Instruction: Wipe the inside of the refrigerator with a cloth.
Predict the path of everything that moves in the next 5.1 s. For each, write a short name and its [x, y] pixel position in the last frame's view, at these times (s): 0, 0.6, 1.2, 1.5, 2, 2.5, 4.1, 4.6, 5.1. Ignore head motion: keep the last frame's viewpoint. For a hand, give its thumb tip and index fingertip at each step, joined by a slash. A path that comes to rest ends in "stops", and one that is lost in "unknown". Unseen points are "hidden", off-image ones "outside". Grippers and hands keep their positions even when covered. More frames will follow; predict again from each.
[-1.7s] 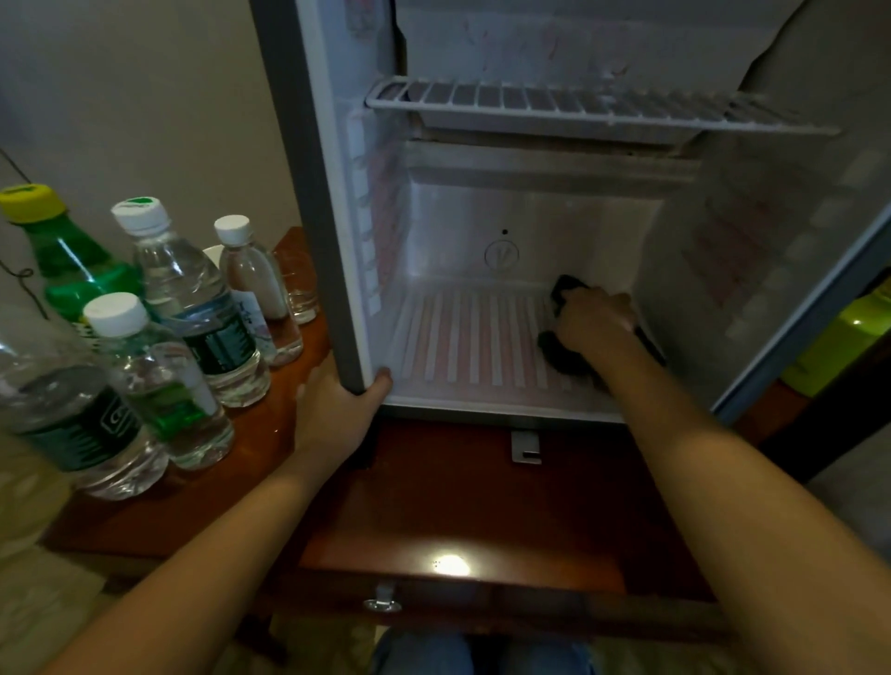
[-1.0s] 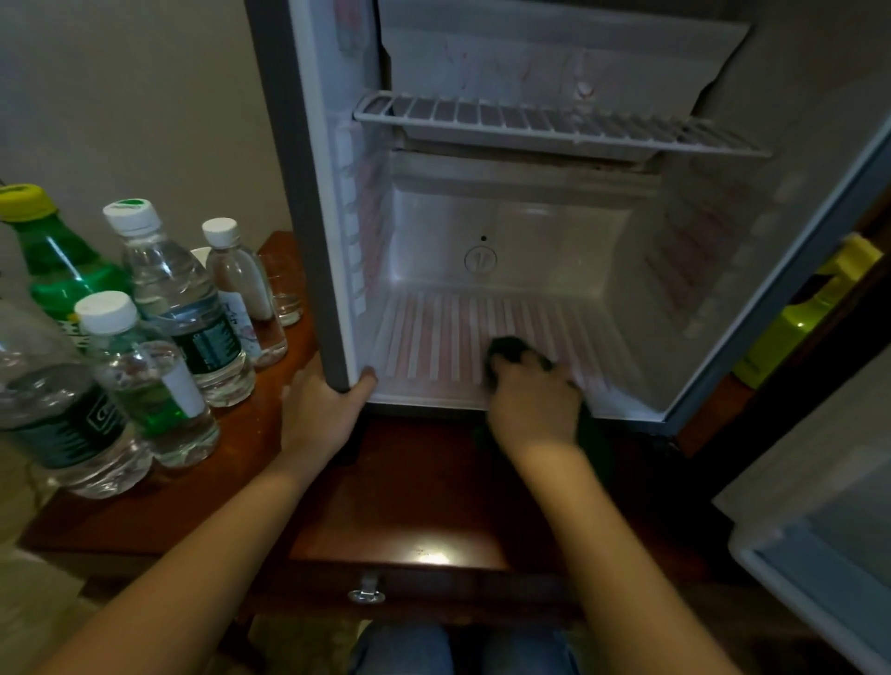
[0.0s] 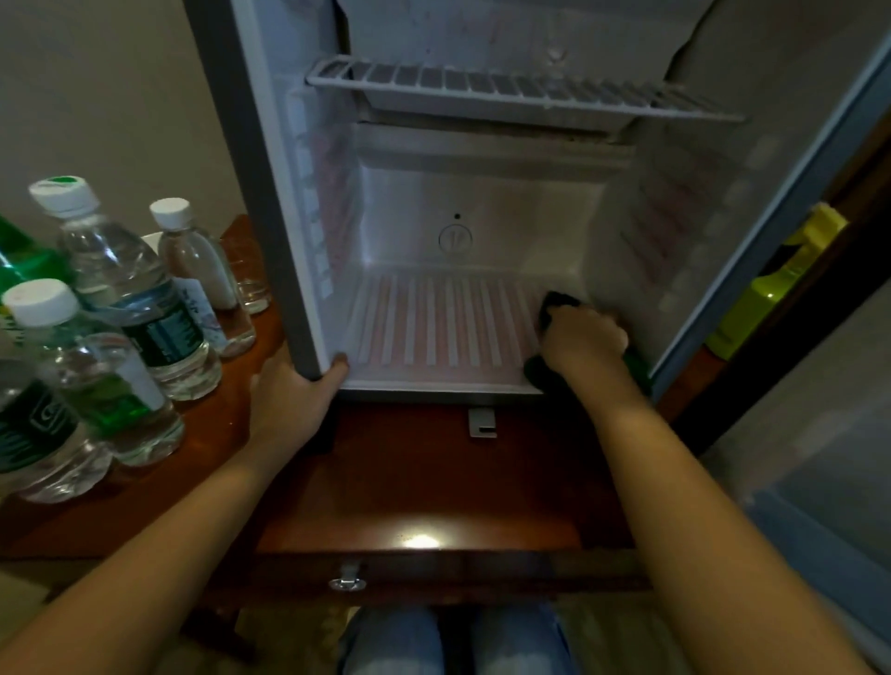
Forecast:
green cloth: [564, 348] [569, 348] [563, 342] [604, 391] [565, 305] [608, 390] [438, 364] [349, 309] [347, 303]
left hand: [346, 353]/[320, 341] [345, 355]/[319, 339] [347, 355]/[319, 340] [347, 355]/[320, 340] [346, 354]/[319, 337] [346, 354]/[323, 340] [352, 355]/[321, 341] [350, 364]/[337, 359] [342, 365]/[336, 361]
right hand: [552, 347]/[560, 320] [561, 376]/[559, 337] [552, 343]/[571, 316] [580, 424]/[609, 373] [541, 321]/[565, 291] [580, 426]/[597, 366] [431, 324]/[415, 273] [354, 274]/[359, 213] [347, 283]/[356, 217]

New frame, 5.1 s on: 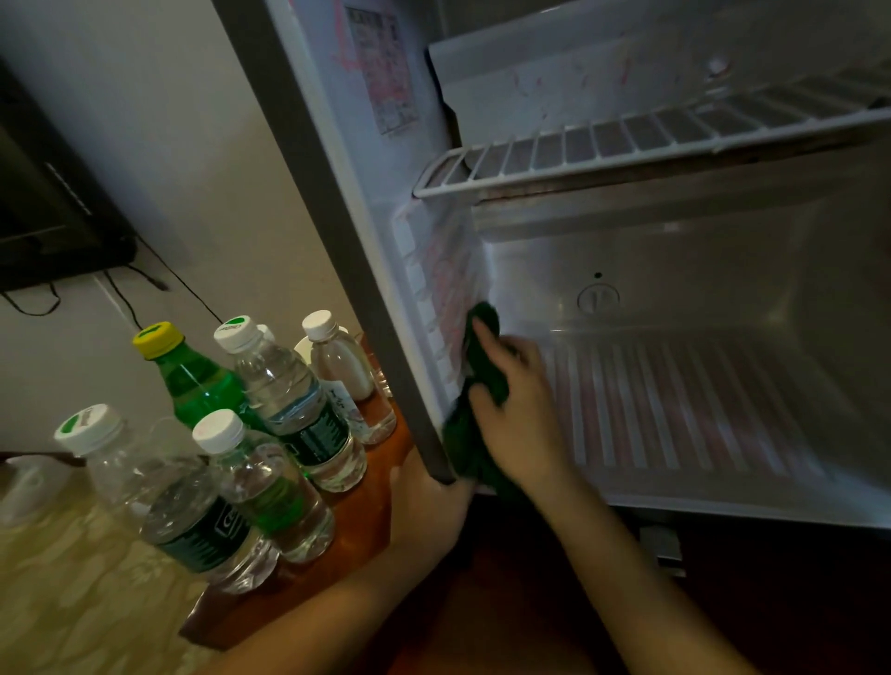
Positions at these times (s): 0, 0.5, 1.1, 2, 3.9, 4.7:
green cloth: [476, 397] [490, 388] [507, 352] [507, 392] [475, 383] [566, 547]
left hand: [477, 456]/[470, 454] [477, 454]/[461, 452] [480, 450]/[455, 440] [484, 453]/[461, 440] [478, 458]/[477, 442] [471, 452]/[467, 452]
right hand: [475, 373]/[479, 304] [483, 351]/[487, 286] [505, 351]/[491, 289] [489, 408]/[462, 360] [471, 373]/[468, 300] [552, 503]/[563, 494]

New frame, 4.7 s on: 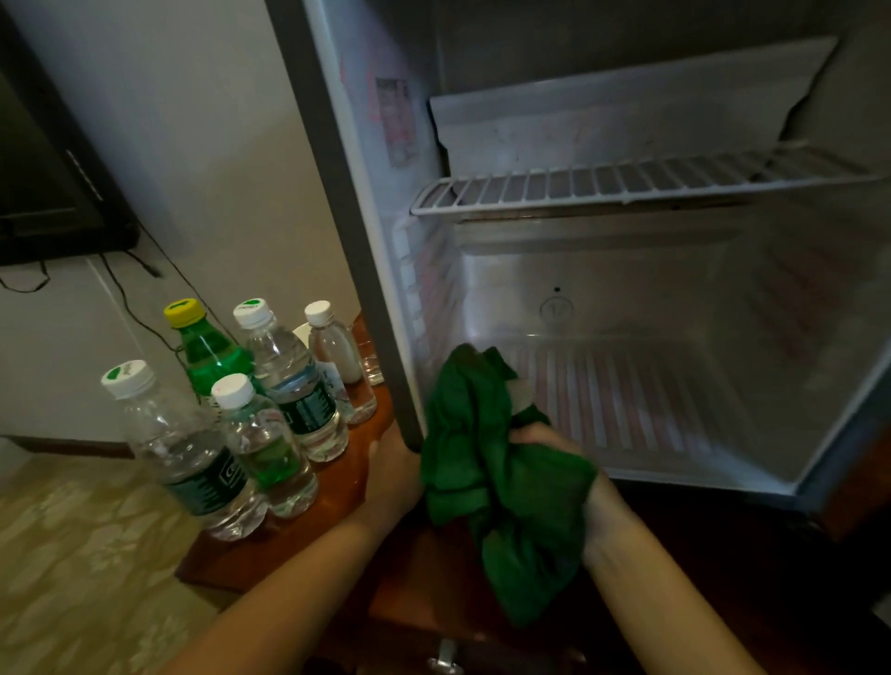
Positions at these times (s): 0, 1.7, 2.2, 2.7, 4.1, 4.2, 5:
green cloth: [504, 473] hidden [486, 477] [545, 473] [454, 361] [458, 348] [454, 343]

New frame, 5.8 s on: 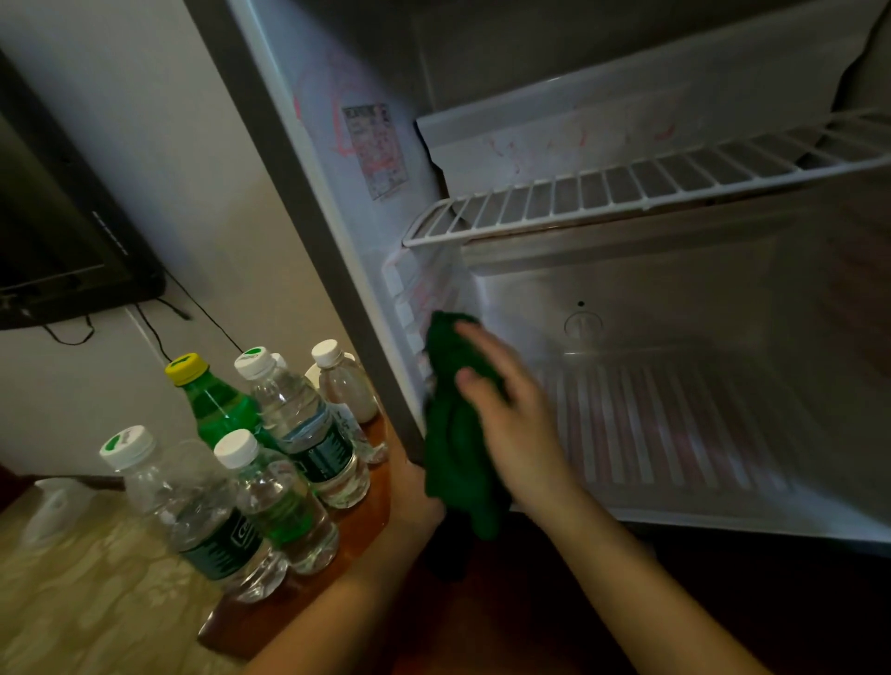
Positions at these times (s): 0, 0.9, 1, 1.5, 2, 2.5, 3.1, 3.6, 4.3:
green cloth: [457, 425] [453, 411] [463, 428] [473, 461] [479, 414] [498, 418] [481, 411] [491, 400] [487, 377]
left hand: [450, 433]/[428, 412] [429, 412]/[411, 406] [455, 418]/[423, 415] [459, 434]/[427, 409] [458, 432]/[412, 405] [455, 437]/[410, 411] [462, 429]/[412, 408] [455, 430]/[402, 410] [460, 430]/[408, 416]
right hand: [454, 368]/[453, 318] [437, 408]/[426, 370] [451, 427]/[440, 389] [459, 435]/[455, 382] [454, 379]/[448, 357] [445, 364]/[452, 357] [466, 388]/[454, 351] [478, 385]/[456, 359] [477, 364]/[448, 349]

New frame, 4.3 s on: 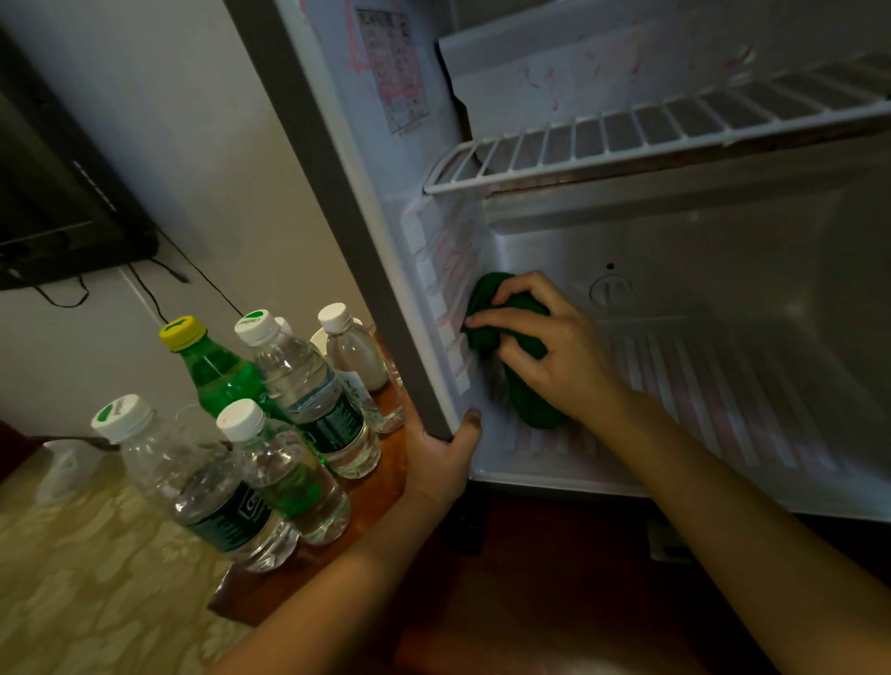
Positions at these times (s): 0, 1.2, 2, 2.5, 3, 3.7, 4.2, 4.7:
green cloth: [512, 345] [495, 338] [513, 319] [514, 312] [508, 333] [481, 327] [489, 296] [484, 305]
right hand: [501, 331]/[469, 314] [483, 285]/[485, 246] [503, 297]/[491, 269] [505, 288]/[489, 264] [507, 270]/[504, 247] [475, 261]/[471, 224] [484, 221]/[481, 186] [464, 248]/[463, 212]

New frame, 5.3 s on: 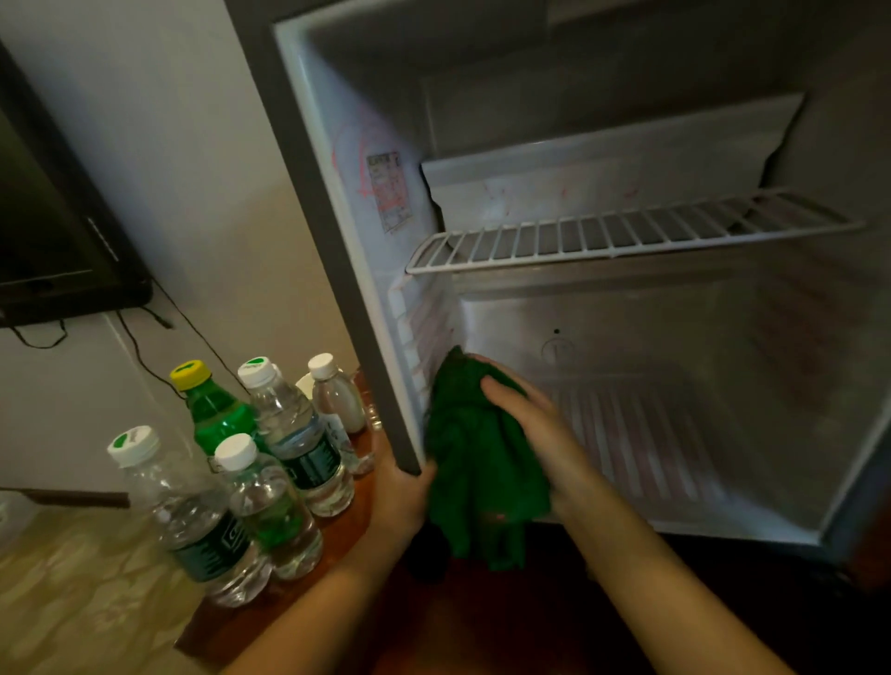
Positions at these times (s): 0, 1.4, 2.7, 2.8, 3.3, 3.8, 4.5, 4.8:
green cloth: [480, 459] [555, 534] [467, 328] [462, 338] [456, 356] [452, 353] [442, 346] [462, 347]
left hand: [445, 433]/[404, 418] [534, 412]/[537, 399] [427, 399]/[373, 360] [426, 402]/[374, 360] [426, 401]/[374, 362] [427, 397]/[375, 357] stops
right hand: [486, 381]/[469, 368] [581, 510]/[502, 473] [453, 312]/[462, 303] [443, 333]/[451, 319] [451, 350]/[450, 302] [456, 364]/[428, 329] [432, 363]/[420, 334] [463, 345]/[456, 310]

